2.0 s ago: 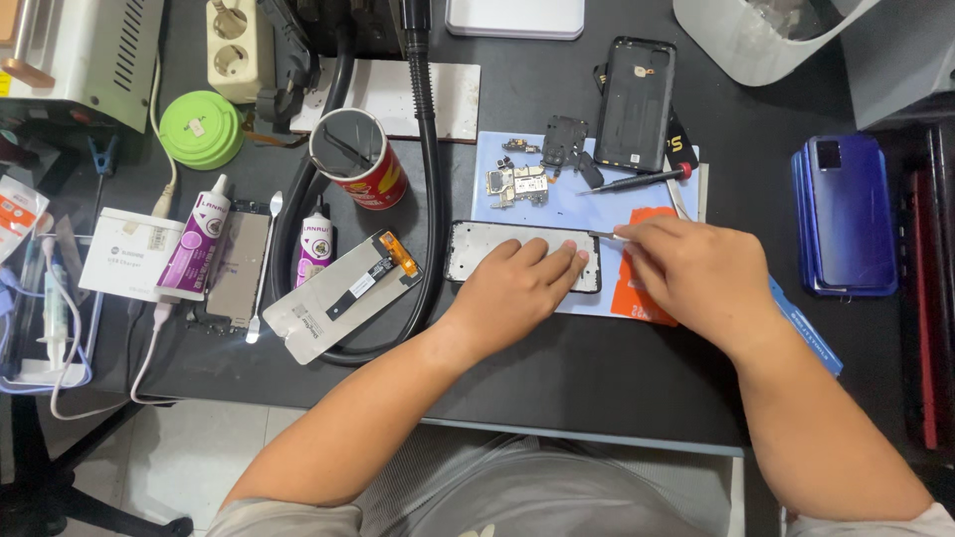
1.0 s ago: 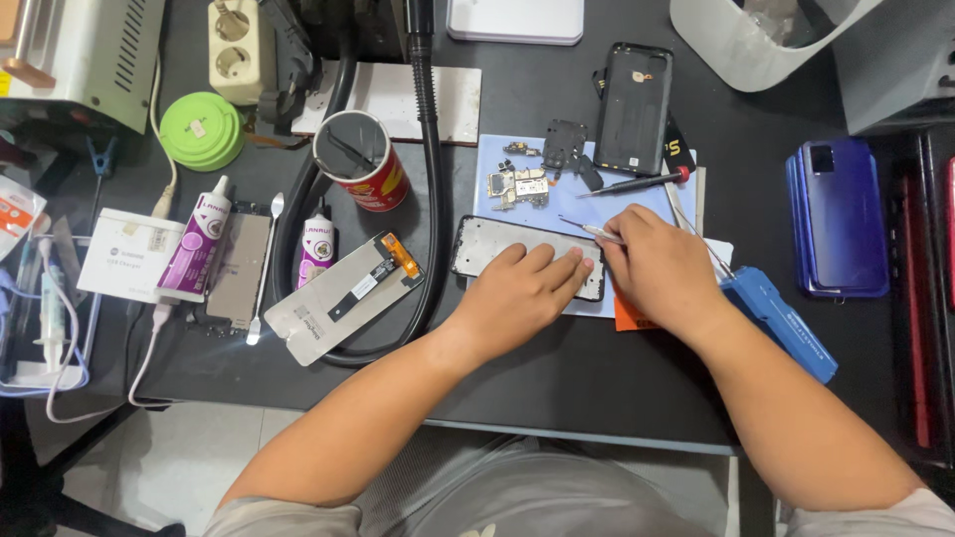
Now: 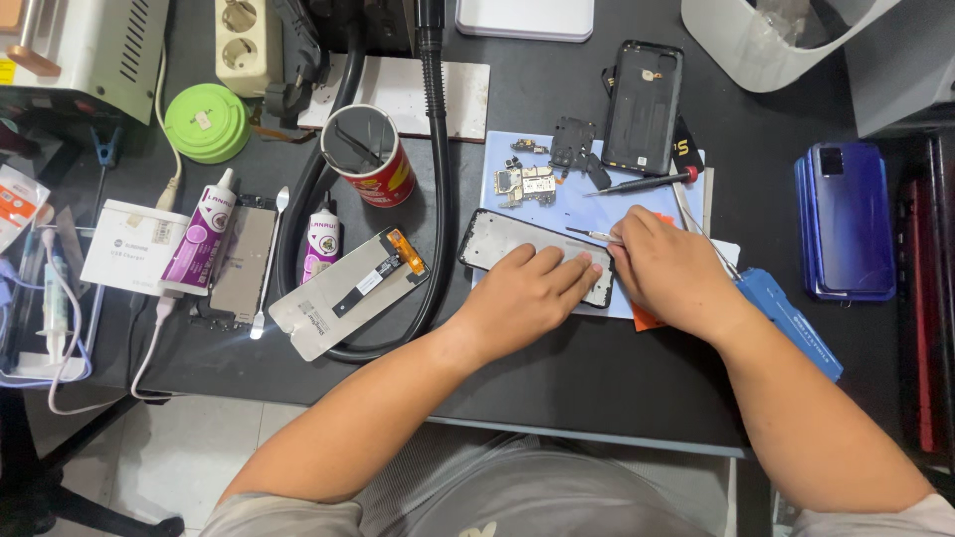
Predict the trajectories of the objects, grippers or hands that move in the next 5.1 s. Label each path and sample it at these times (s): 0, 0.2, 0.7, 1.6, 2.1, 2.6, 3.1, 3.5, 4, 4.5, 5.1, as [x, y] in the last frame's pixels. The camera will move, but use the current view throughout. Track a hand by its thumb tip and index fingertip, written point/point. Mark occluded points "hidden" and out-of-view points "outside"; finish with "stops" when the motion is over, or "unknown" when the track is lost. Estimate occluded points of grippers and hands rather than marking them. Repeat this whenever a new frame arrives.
thin metal scraper knife: [606, 237] [606, 235] [607, 236] [602, 240] [612, 244] [608, 249] [597, 255] [599, 258] [674, 205] [625, 249] [625, 256]
right hand: [611, 252]/[624, 242] [610, 250]/[623, 240] [607, 245]/[621, 242] [611, 253]/[624, 243] [615, 257]/[626, 234] [616, 256]/[623, 231] [618, 257]/[626, 244] [611, 264]/[627, 254] [634, 235]/[687, 180] [647, 265]/[627, 247] [652, 266]/[638, 253]

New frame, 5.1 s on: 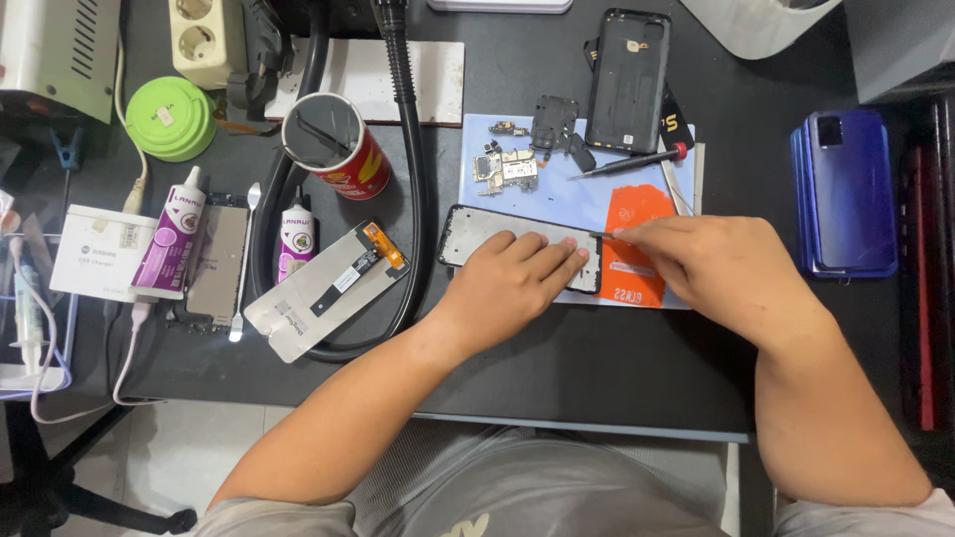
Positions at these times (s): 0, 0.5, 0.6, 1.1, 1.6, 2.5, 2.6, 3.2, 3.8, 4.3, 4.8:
thin metal scraper knife: [615, 237] [610, 232] [607, 229] [603, 226] [621, 237] [614, 217] [623, 208] [618, 214] stops
right hand: [643, 247]/[629, 234] [639, 244]/[621, 233] [638, 246]/[619, 229] [625, 241]/[612, 229] [604, 238]/[613, 195] [584, 230]/[620, 199] [589, 232]/[623, 201] [592, 232]/[619, 208] [583, 233]/[620, 211] [581, 231]/[628, 207] [592, 228]/[637, 209]

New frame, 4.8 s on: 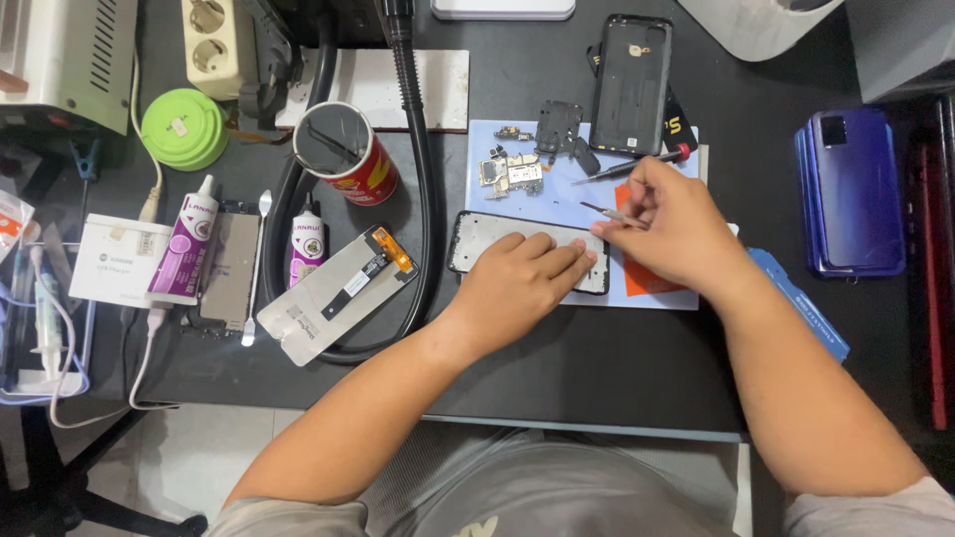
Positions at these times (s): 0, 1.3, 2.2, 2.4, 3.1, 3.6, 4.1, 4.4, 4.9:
thin metal scraper knife: [619, 216] [611, 215] [623, 213] [610, 213] [612, 217] [603, 208] [577, 221] stops
right hand: [596, 228]/[640, 208] [587, 230]/[636, 217] [589, 230]/[629, 218] [586, 230]/[632, 220] [587, 230]/[627, 218] [583, 235]/[591, 213] [575, 230]/[590, 221] [577, 225]/[594, 219] [575, 227]/[585, 224]

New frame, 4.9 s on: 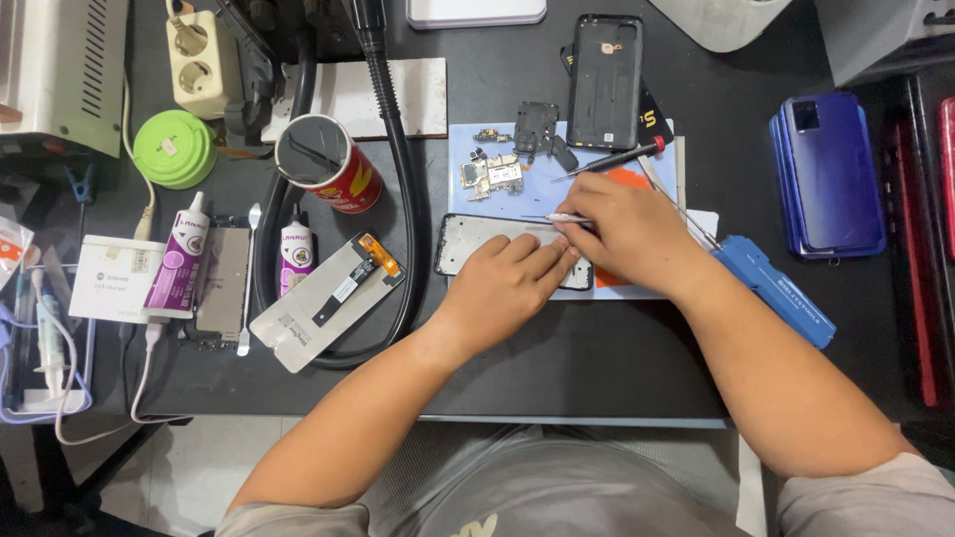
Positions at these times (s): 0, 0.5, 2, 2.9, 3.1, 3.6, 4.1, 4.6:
thin metal scraper knife: [564, 218] [568, 227] [603, 228] stops
right hand: [560, 225]/[570, 221] [578, 236]/[577, 225] [625, 243]/[612, 228] stops

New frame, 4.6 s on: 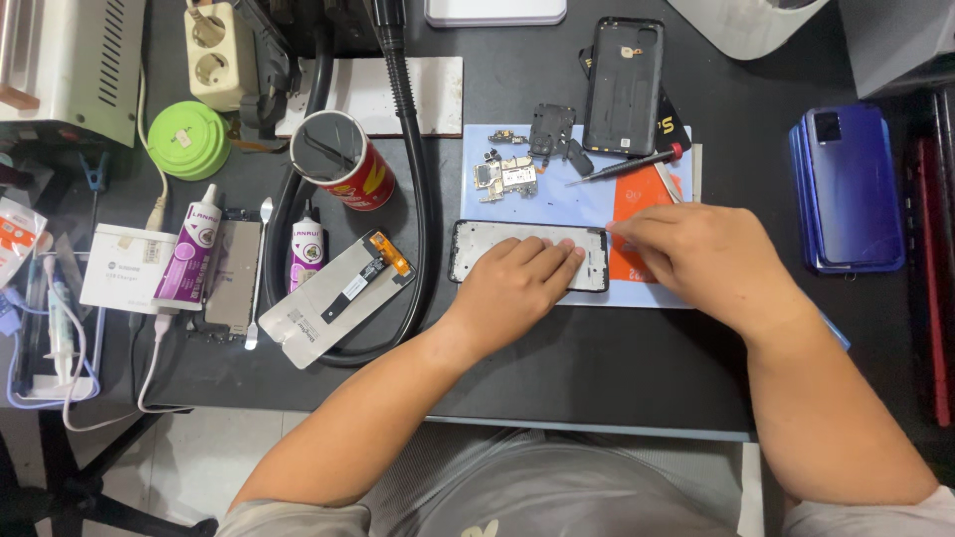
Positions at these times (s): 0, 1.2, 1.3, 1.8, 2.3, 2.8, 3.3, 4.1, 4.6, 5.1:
thin metal scraper knife: [616, 230] [574, 229] [575, 228] [576, 228] [568, 227] [576, 233] [585, 238] [589, 231] [575, 231] [587, 231]
left hand: [556, 281]/[574, 249] [553, 285]/[574, 249] [553, 286]/[574, 248] [552, 285]/[574, 247] [555, 286]/[576, 248] [571, 302]/[584, 255] [561, 304]/[576, 257] [551, 289]/[571, 253] stops
right hand: [636, 247]/[620, 231] [600, 248]/[579, 227] [604, 249]/[578, 227] [602, 247]/[580, 225] [587, 244]/[576, 230] [595, 243]/[585, 232] [600, 251]/[588, 237] [602, 238]/[594, 230] [586, 242]/[587, 236] [590, 238]/[595, 234]

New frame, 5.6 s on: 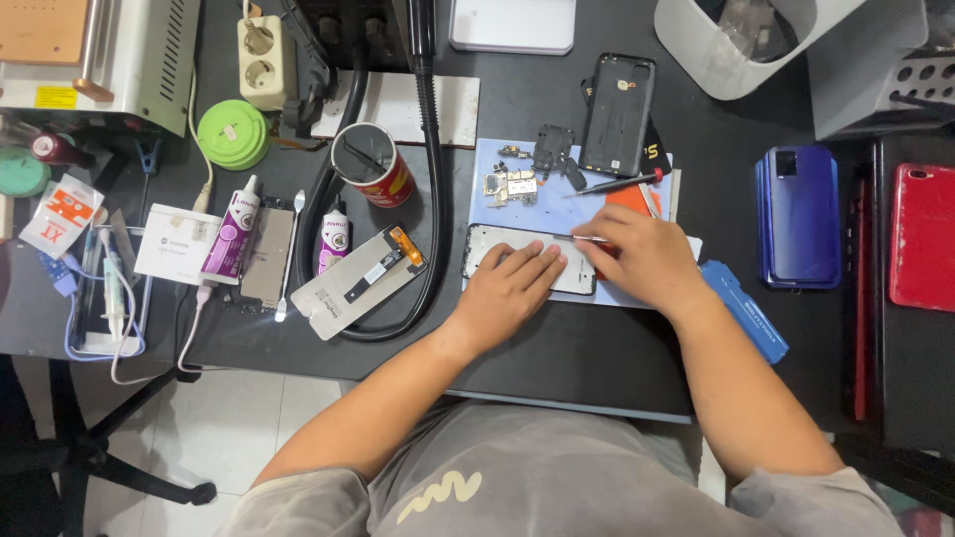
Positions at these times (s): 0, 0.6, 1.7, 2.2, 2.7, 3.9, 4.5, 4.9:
thin metal scraper knife: [586, 237] [589, 228] [565, 229] [568, 226] [546, 225] [585, 226] [672, 226] hidden
right hand: [580, 244]/[581, 236] [570, 239]/[580, 230] [551, 239]/[583, 233] [552, 238]/[580, 234] [533, 237]/[539, 225] [576, 240]/[578, 222] [660, 239]/[651, 213] [788, 339]/[775, 320]

